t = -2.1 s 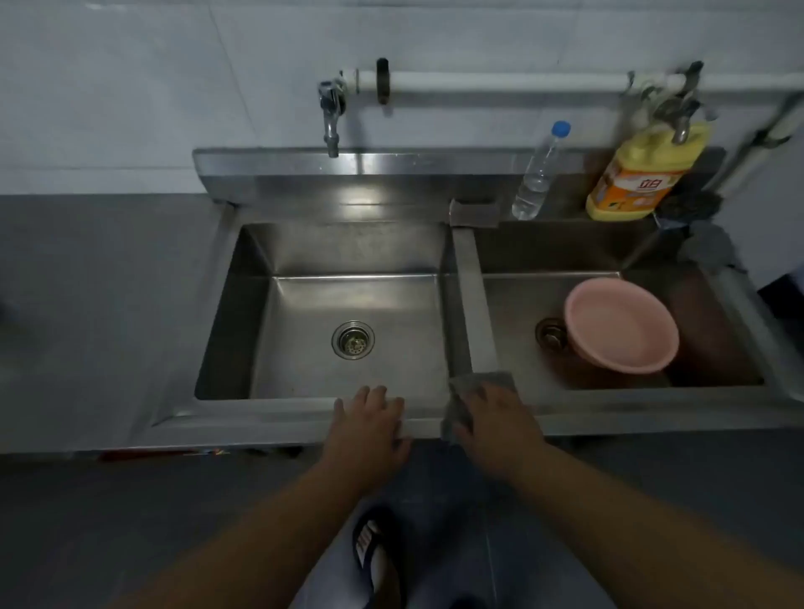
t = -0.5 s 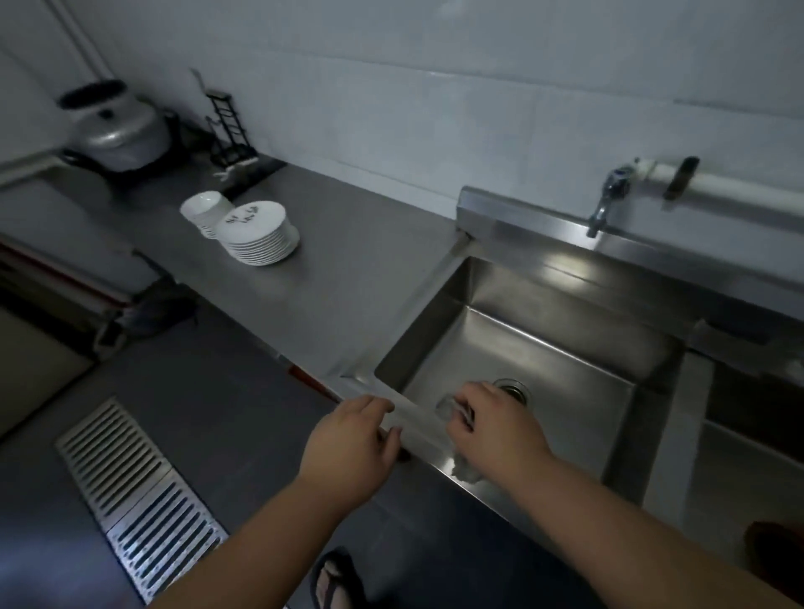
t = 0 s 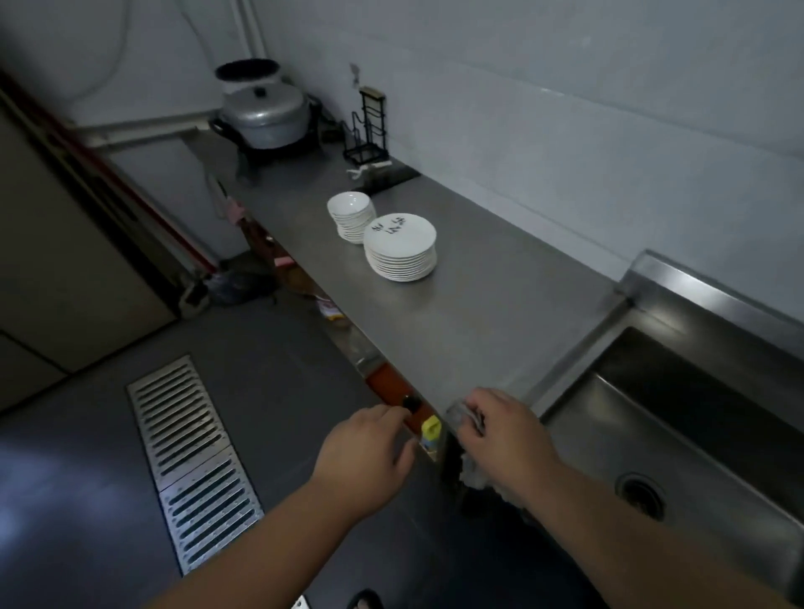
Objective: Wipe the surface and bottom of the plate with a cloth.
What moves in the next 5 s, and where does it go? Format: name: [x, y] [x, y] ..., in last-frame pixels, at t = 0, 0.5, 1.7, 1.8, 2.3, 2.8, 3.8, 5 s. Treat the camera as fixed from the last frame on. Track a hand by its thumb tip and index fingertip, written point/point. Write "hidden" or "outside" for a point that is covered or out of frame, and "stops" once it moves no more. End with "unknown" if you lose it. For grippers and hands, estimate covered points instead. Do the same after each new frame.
gray cleaning cloth: [467, 439] [368, 332] [425, 232] [426, 233] [425, 235] [448, 254] [448, 316] [413, 317]
white plate with calligraphy: [400, 235] [400, 235] [400, 235] [400, 235] [396, 235] [418, 250] [422, 315] [427, 317]
left hand: [415, 438]/[411, 414] [321, 343]/[321, 329] [374, 226]/[375, 221] [374, 228]/[377, 223] [372, 233]/[379, 219] [392, 240]/[399, 224] [391, 316]/[406, 295] [390, 316]/[406, 304]
right hand: [464, 419]/[476, 426] [372, 333]/[379, 333] [417, 239]/[420, 243] [414, 241]/[417, 244] [417, 240]/[415, 246] [438, 262]/[436, 266] [443, 324]/[441, 324] [368, 330]/[399, 315]

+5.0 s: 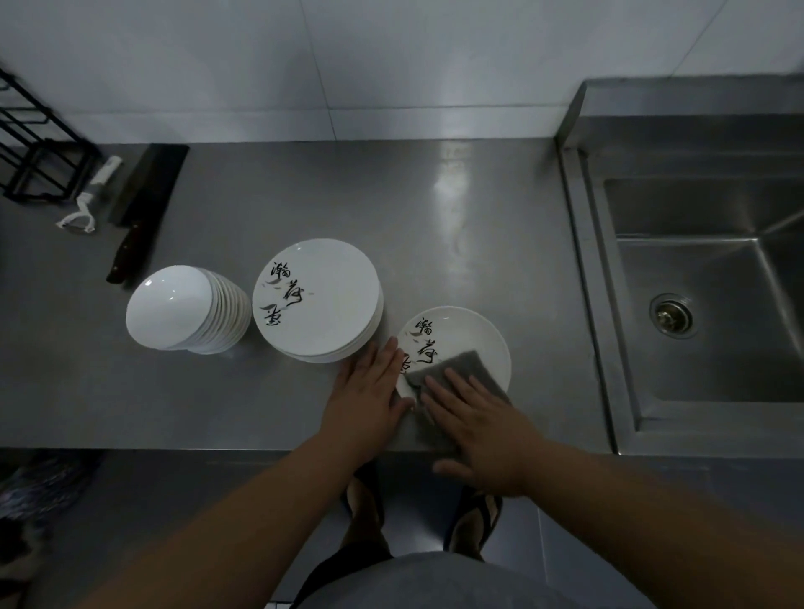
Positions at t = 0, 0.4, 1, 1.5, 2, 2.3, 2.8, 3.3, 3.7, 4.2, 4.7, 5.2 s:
gray cleaning cloth: [455, 383] [463, 383] [463, 335] [479, 347] [488, 365] [485, 348] [486, 354] [490, 356] [488, 360] [488, 363] [482, 401] [519, 408]
left hand: [408, 399]/[396, 358] [411, 392]/[398, 345] [413, 394]/[399, 347] [415, 396]/[399, 353] [421, 404]/[399, 365] [419, 404]/[408, 375] [422, 412]/[425, 393] [424, 407]/[418, 395] [430, 414]/[422, 399] [429, 409]/[420, 401] [429, 419]/[413, 390] [431, 381]/[400, 353]
right hand: [430, 461]/[424, 390] [442, 454]/[438, 387] [452, 377]/[453, 323] [458, 380]/[473, 331] [462, 399]/[482, 349] [471, 375]/[483, 330] [473, 380]/[485, 336] [477, 384]/[485, 342] [478, 392]/[488, 353] [474, 397]/[483, 358] [500, 394]/[500, 403] [502, 358]/[514, 365]

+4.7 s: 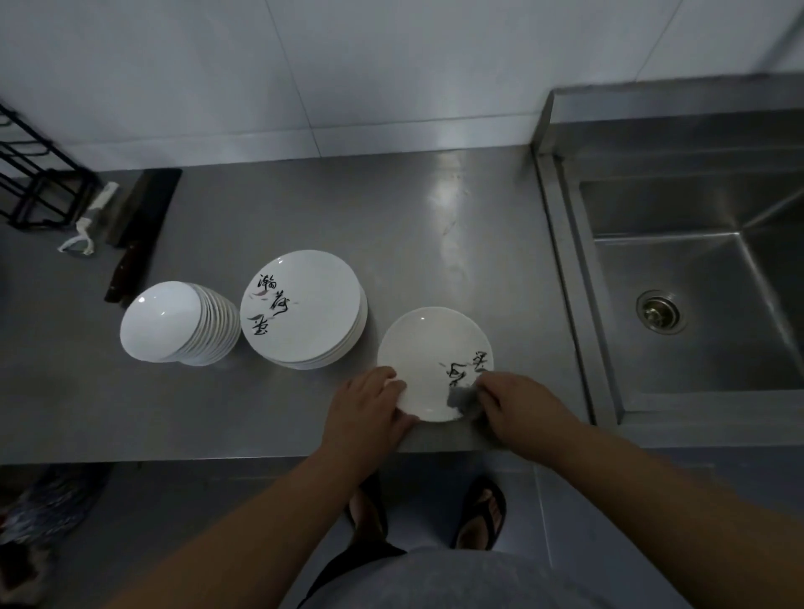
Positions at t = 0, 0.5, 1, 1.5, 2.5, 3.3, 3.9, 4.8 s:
gray cleaning cloth: [464, 399] [502, 405] [530, 309] [537, 123] [480, 148] [548, 55] [575, 88] [615, 64]
white plate with calligraphy: [435, 363] [437, 365] [456, 260] [443, 172] [440, 121] [444, 104] [465, 36] [489, 46]
left hand: [414, 420]/[398, 392] [414, 382]/[386, 357] [370, 242]/[376, 247] [370, 159]/[385, 128] [352, 95]/[378, 59] [332, 65]/[371, 27] [336, 25]/outside [375, 24]/outside
right hand: [481, 392]/[481, 401] [483, 358]/[497, 364] [541, 221]/[530, 243] [572, 104]/[584, 29] [450, 264]/[474, 120] [546, 54]/outside [533, 137]/outside [562, 112]/outside

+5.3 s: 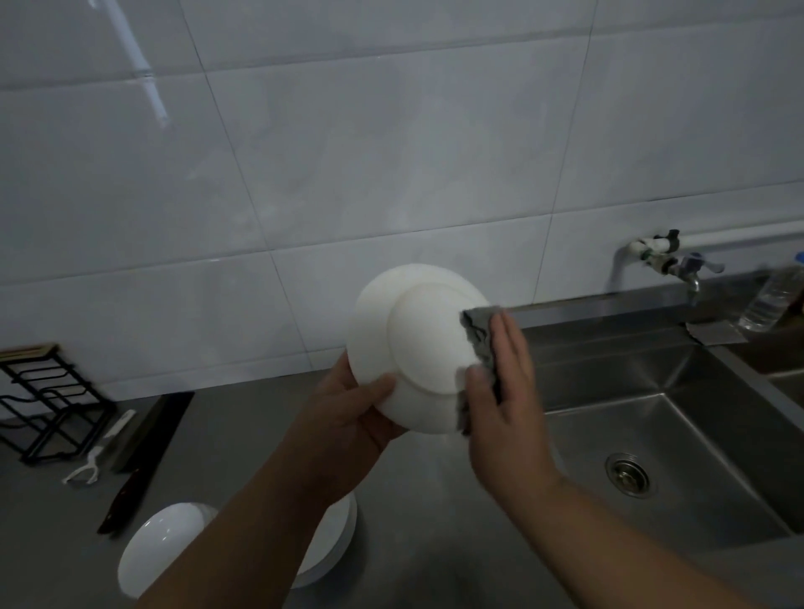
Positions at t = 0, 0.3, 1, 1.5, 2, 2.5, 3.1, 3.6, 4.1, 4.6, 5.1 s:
gray cleaning cloth: [479, 352] [462, 313] [485, 339] [431, 371] [419, 359] [474, 463] [526, 532] [509, 465] [508, 438] [402, 483] [347, 511]
white plate with calligraphy: [425, 348] [431, 372] [429, 348] [399, 332] [398, 329] [398, 402] [456, 481] [476, 499] [474, 471] stops
white plate with calligraphy: [314, 532] [314, 532] [314, 532] [314, 532] [314, 532] [314, 532] [314, 532] [314, 532] [314, 532] [314, 532] [292, 514]
left hand: [398, 364]/[396, 329] [370, 355]/[386, 333] [395, 381]/[389, 334] [353, 349]/[354, 318] [358, 346]/[363, 320] [336, 397]/[357, 371] [394, 445]/[418, 475] [453, 473]/[447, 482] [465, 468]/[436, 455] [338, 495]/[329, 488] [259, 558]/[252, 534]
right hand: [470, 361]/[492, 314] [487, 324]/[477, 288] [481, 359]/[497, 314] [379, 459]/[431, 363] [359, 470]/[378, 377] [461, 359]/[450, 392] [523, 446]/[508, 497] [517, 468]/[509, 466] [516, 439]/[506, 439] [391, 456]/[388, 453] [330, 507]/[346, 474]

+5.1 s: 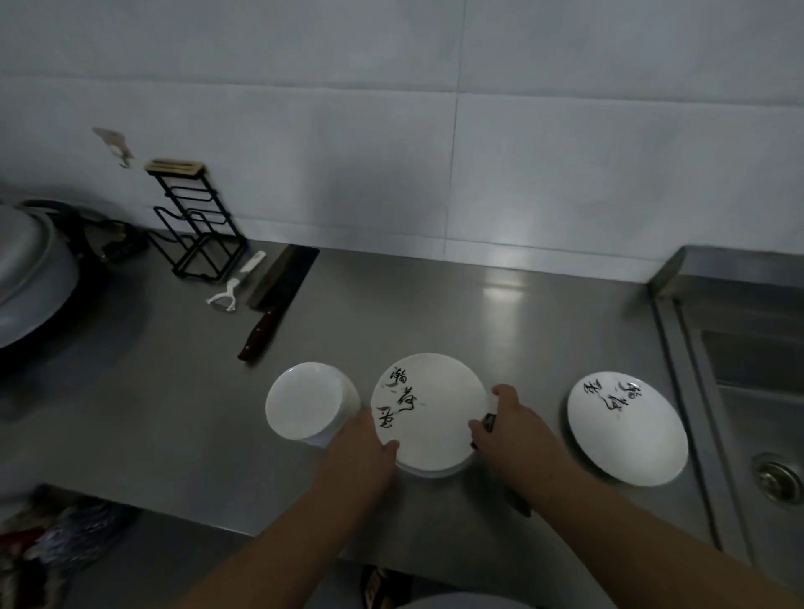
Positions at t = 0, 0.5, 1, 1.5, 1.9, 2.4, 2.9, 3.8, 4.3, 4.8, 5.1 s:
gray cleaning cloth: [487, 429] [491, 425] [569, 486] [628, 605] [584, 498] [549, 477] [584, 490] [584, 491] [606, 519] [615, 558] [606, 520]
white plate with calligraphy: [430, 412] [428, 389] [499, 433] [554, 518] [548, 510] [551, 510] [547, 508] [557, 518] [559, 522] [559, 521] [554, 511]
left hand: [394, 442]/[385, 415] [396, 417]/[384, 389] [444, 445]/[435, 417] [507, 515]/[501, 502] [506, 522]/[493, 479] [507, 526]/[491, 468] [500, 525]/[490, 466] [505, 526]/[502, 469] [506, 530]/[503, 471] [507, 534]/[501, 474] [520, 543]/[498, 478]
right hand: [472, 420]/[490, 390] [473, 400]/[486, 383] [552, 451]/[563, 439] [606, 534]/[619, 533] [586, 502]/[580, 480] [511, 524]/[529, 466] [543, 530]/[569, 463] [571, 537]/[570, 474] [576, 563]/[587, 496] [575, 605]/[585, 538] [573, 559]/[583, 502]

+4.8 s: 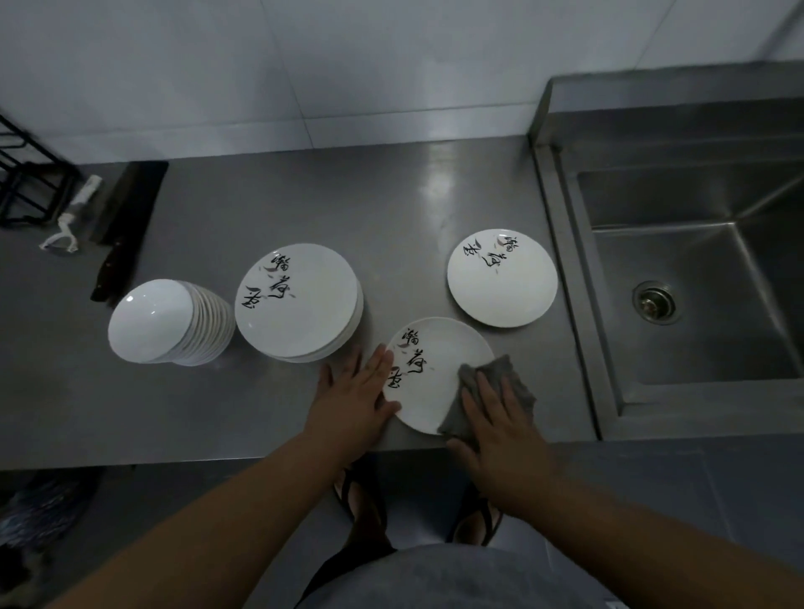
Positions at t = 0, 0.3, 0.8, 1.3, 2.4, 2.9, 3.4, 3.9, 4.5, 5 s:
gray cleaning cloth: [487, 392] [481, 363] [477, 375] [472, 396] [504, 431] [499, 340] [569, 241] [467, 65] [471, 84] [549, 51]
white plate with calligraphy: [441, 375] [436, 368] [430, 363] [426, 374] [431, 376] [442, 274] [430, 217] [447, 148] [434, 74] [455, 89]
left hand: [397, 398]/[387, 348] [403, 402]/[385, 353] [402, 422]/[387, 402] [423, 434]/[411, 408] [409, 393]/[380, 369] [397, 292]/[374, 281] [357, 206]/[364, 172] [371, 132]/[382, 94] [338, 51]/[359, 7] [360, 60]/[378, 17]
right hand: [450, 437]/[467, 383] [450, 402]/[465, 354] [444, 411]/[457, 368] [439, 451]/[447, 391] [472, 373]/[491, 374] [541, 250]/[504, 274] [572, 190]/[584, 153] [398, 193]/[465, 27] [416, 215]/[469, 36] [496, 127]/outside

